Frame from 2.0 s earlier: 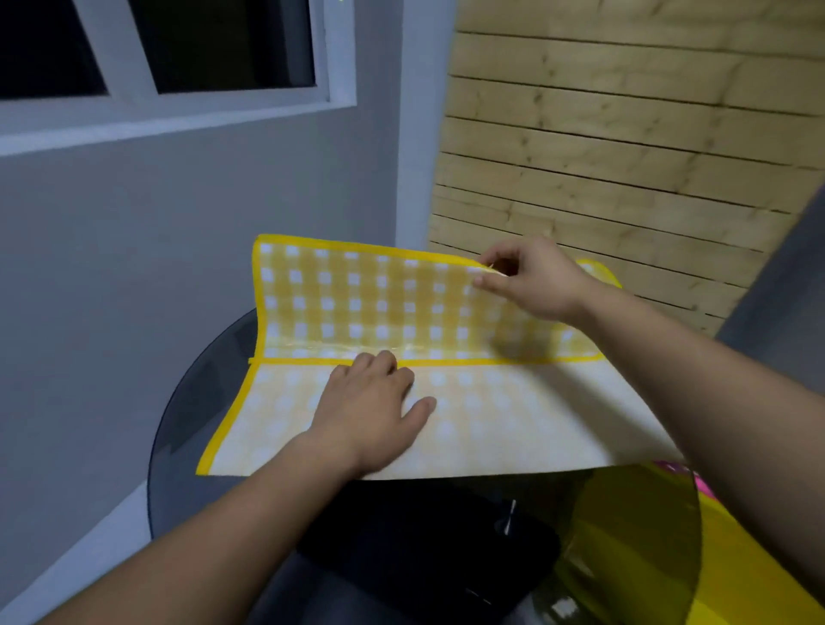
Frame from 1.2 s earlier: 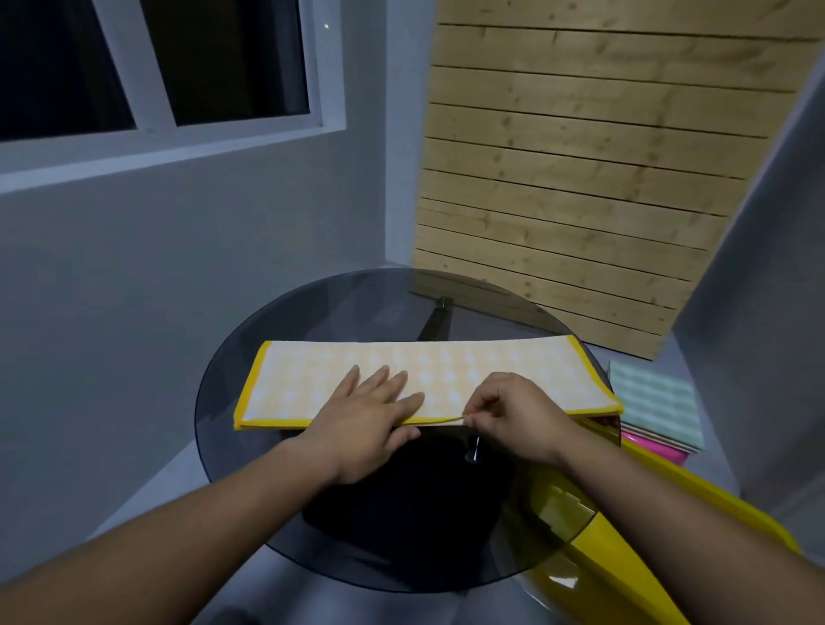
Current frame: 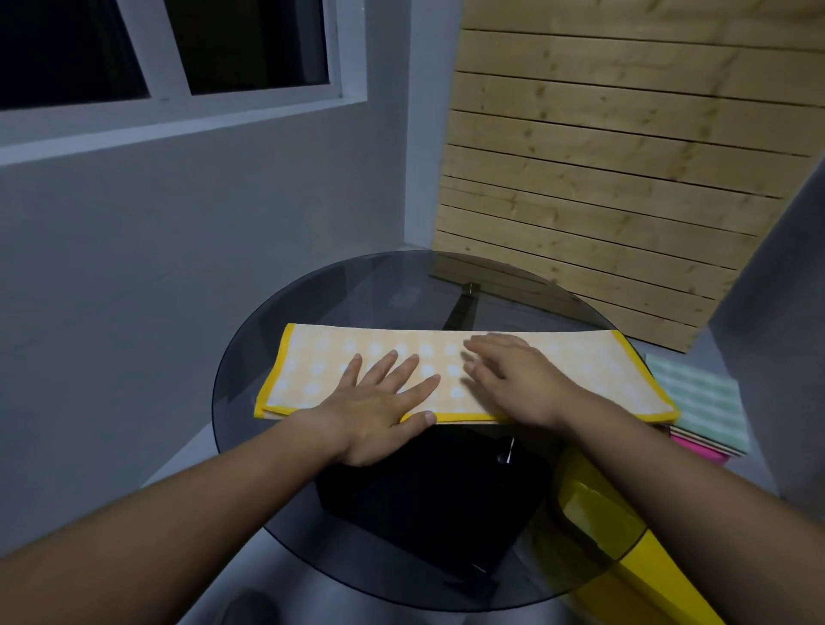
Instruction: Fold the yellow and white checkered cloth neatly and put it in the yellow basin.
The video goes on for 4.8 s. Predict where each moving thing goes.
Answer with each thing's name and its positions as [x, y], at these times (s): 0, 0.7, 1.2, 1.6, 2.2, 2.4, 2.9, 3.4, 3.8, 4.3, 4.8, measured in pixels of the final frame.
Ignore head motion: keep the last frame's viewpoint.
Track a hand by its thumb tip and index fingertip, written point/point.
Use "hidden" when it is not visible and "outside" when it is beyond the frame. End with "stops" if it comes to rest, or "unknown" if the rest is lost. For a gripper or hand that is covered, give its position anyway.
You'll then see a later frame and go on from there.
yellow and white checkered cloth: [458, 374] [457, 377] [463, 377] [451, 377] [435, 365] [426, 374] [446, 407] [443, 419] [445, 425] [448, 421] [453, 368]
left hand: [431, 412]/[439, 372] [440, 365]/[445, 329] [372, 345]/[345, 312] [425, 361]/[417, 328] [415, 358]/[392, 329] [405, 372]/[374, 368] [414, 446]/[386, 417] outside/[421, 557] outside/[440, 572] [458, 604]/[450, 566] [452, 399]/[453, 397]
right hand: [467, 360]/[462, 343] [451, 369]/[452, 332] [452, 369]/[452, 334] [457, 367]/[460, 332] [538, 343]/[544, 321] [483, 381]/[477, 378] [498, 421]/[491, 415] outside/[476, 575] outside/[477, 592] [475, 591]/[486, 578] [492, 402]/[496, 401]

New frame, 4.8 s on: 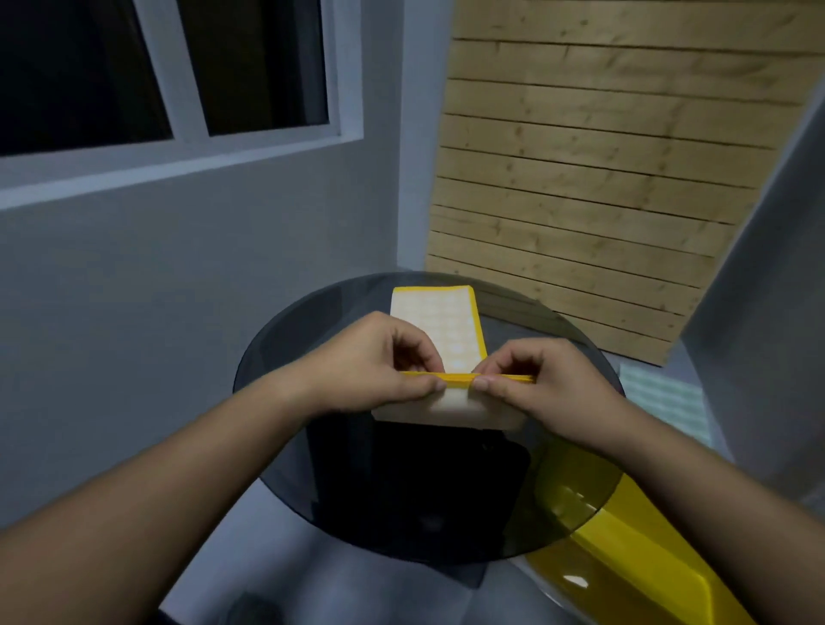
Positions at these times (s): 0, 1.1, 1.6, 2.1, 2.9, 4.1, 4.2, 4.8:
left hand: [440, 383]/[441, 382] [408, 382]/[391, 369] [412, 384]/[398, 362] [423, 392]/[403, 359] [410, 402]/[404, 380] [429, 405]/[415, 363] [430, 404]/[419, 369] [433, 420]/[424, 413]
right hand: [472, 384]/[475, 384] [490, 373]/[492, 362] [491, 372]/[485, 349] [498, 378]/[484, 376] [496, 376]/[483, 374] [495, 396]/[496, 359] [484, 412]/[485, 394] [471, 415]/[471, 414]

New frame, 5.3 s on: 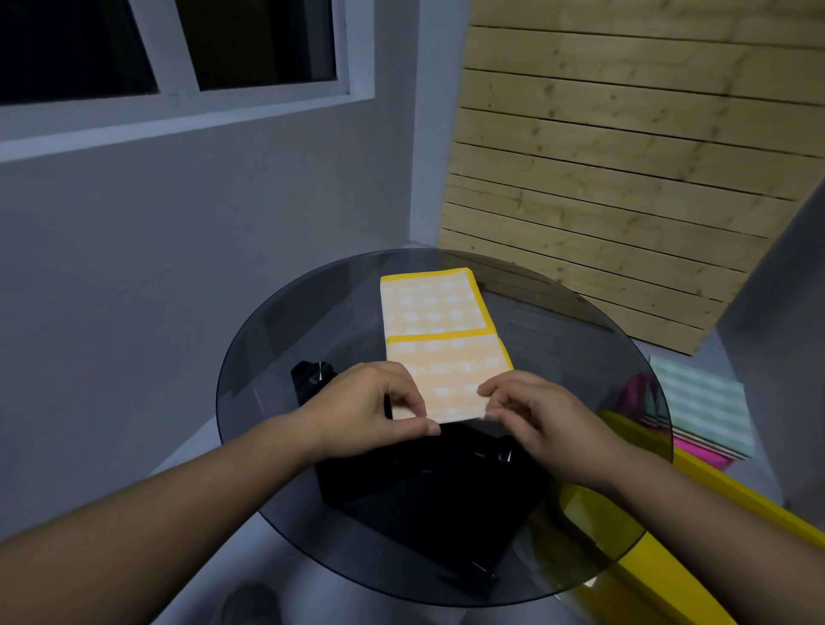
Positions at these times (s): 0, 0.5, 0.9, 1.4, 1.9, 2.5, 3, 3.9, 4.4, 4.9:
yellow and white checkered cloth: [442, 347] [457, 355] [437, 346] [428, 363] [429, 364] [431, 365] [432, 372] [438, 373] [593, 374] [809, 367]
left hand: [440, 427]/[428, 420] [421, 337]/[413, 359] [390, 276]/[386, 298] [380, 369]/[364, 341] [397, 380]/[370, 386] [418, 343]/[408, 307] [420, 360]/[407, 322] [396, 374]/[381, 360] [532, 358]/[524, 330] [762, 339]/[714, 318]
right hand: [493, 411]/[490, 419] [517, 379]/[515, 367] [490, 386]/[498, 396] [478, 370]/[475, 358] [491, 369]/[478, 371] [445, 342]/[452, 308] [446, 353]/[452, 319] [485, 369]/[486, 367] [664, 375]/[661, 360] outside

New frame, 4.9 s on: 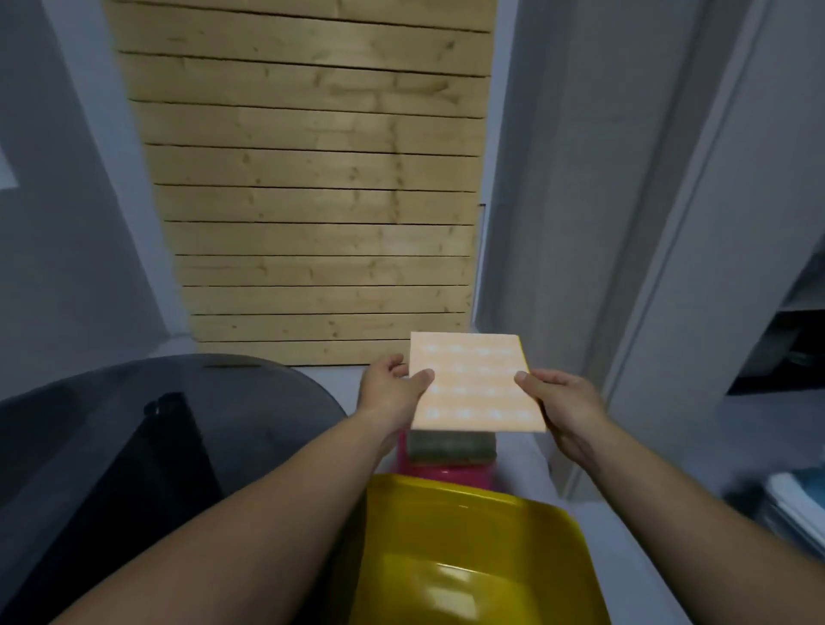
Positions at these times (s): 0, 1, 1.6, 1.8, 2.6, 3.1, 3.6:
yellow and white checkered cloth: [473, 381] [449, 420] [448, 424] [451, 428] [498, 472] [465, 591] [456, 603]
stack of folded cloths with green checkered top: [451, 443] [451, 443] [460, 459] [462, 463] [512, 540] hidden hidden
left hand: [429, 372]/[400, 359] [433, 417]/[405, 409] [426, 424]/[412, 423] [427, 429]/[414, 427] [464, 460]/[457, 455] [440, 578]/[409, 565] [438, 604]/[401, 584]
right hand: [515, 379]/[520, 379] [477, 418]/[481, 417] [478, 425]/[484, 430] [480, 431]/[485, 437] [541, 463]/[553, 492] [506, 589]/[519, 600] [484, 599]/[495, 608]

